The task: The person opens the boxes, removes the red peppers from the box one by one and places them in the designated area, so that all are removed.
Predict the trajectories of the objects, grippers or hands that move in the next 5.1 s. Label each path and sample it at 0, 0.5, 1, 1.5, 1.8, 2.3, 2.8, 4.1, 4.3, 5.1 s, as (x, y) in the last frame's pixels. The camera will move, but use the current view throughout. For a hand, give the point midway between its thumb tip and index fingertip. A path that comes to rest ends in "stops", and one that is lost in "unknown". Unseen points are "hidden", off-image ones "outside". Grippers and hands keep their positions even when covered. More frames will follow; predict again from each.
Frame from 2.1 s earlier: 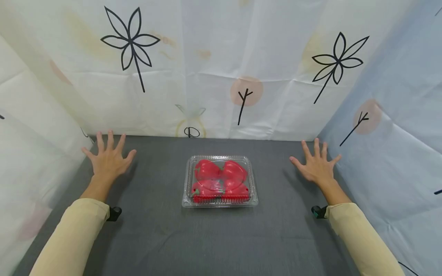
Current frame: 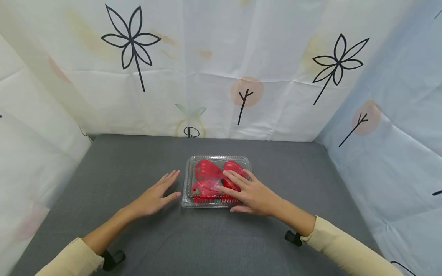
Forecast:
left hand: (178, 184) (180, 186) (182, 189) (182, 189) (183, 191) (184, 193) (184, 193) (187, 193) (187, 193) (187, 188)
right hand: (224, 201) (217, 207) (208, 209) (203, 207) (202, 207) (199, 204) stops

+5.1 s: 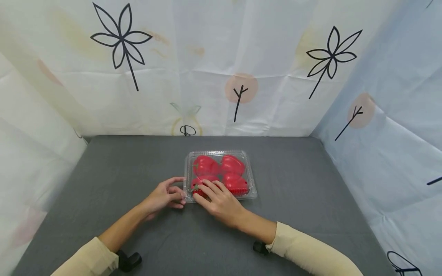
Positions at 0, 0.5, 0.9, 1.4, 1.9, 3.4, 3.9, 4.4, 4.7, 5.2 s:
clear plastic clamshell box: (220, 177) (220, 177) (219, 177) (219, 177) (219, 176) (219, 176) (219, 177) (220, 180) (220, 182) (221, 187)
left hand: (184, 187) (184, 187) (184, 187) (184, 185) (185, 184) (185, 182) (185, 184) (187, 189) (186, 190) (187, 196)
right hand: (198, 201) (220, 186) (234, 180) (238, 182) (241, 183) (243, 179) (252, 160) (260, 146) (258, 139) (254, 135)

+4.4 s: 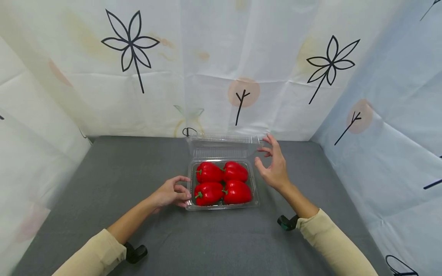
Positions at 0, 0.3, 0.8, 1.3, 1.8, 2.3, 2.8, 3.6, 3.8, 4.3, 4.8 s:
clear plastic clamshell box: (222, 181) (222, 183) (223, 188) (224, 191) stops
red bell pepper: (238, 192) (238, 192) (238, 192) (238, 192) (238, 192) (238, 192) (238, 192) (238, 192) (238, 192) (238, 192) (239, 205)
left hand: (189, 189) (189, 191) (189, 196) (189, 201) stops
right hand: (261, 148) (260, 142) (256, 138) (249, 148) (248, 159) (247, 159) (246, 170) (237, 198) (237, 204) (233, 208) (233, 210)

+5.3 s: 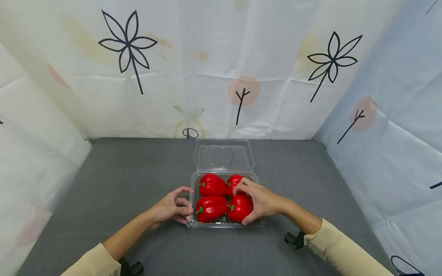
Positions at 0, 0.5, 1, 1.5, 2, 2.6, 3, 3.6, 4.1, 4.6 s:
red bell pepper: (240, 209) (240, 208) (241, 208) (241, 205) (243, 204) (248, 195) (258, 172) (285, 159) (293, 160) (296, 162)
right hand: (236, 211) (238, 210) (240, 209) (241, 204) (240, 199) (246, 186) (259, 164) (287, 152) (292, 156) (296, 158)

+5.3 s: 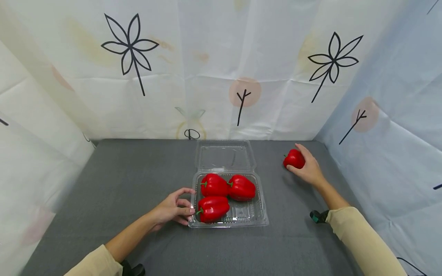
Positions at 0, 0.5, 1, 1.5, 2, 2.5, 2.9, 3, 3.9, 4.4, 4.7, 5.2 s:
red bell pepper: (242, 188) (242, 188) (242, 188) (242, 188) (241, 189) (240, 189) (240, 188) (240, 188) (242, 188) (245, 185) (250, 178) (257, 174)
right hand: (292, 156) (267, 164) (249, 179) (242, 187) (238, 188) (237, 188) (238, 187) (237, 187) (239, 185) (242, 183) (248, 176) (255, 172)

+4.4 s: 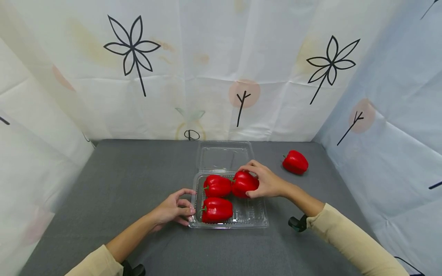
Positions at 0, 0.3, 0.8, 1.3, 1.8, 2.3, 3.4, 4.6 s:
red bell pepper: (245, 184) (251, 177) (257, 173) (269, 168) (279, 167) stops
right hand: (242, 183) (248, 176) (254, 172) (268, 166) (278, 165) (277, 167) (247, 177) (218, 210)

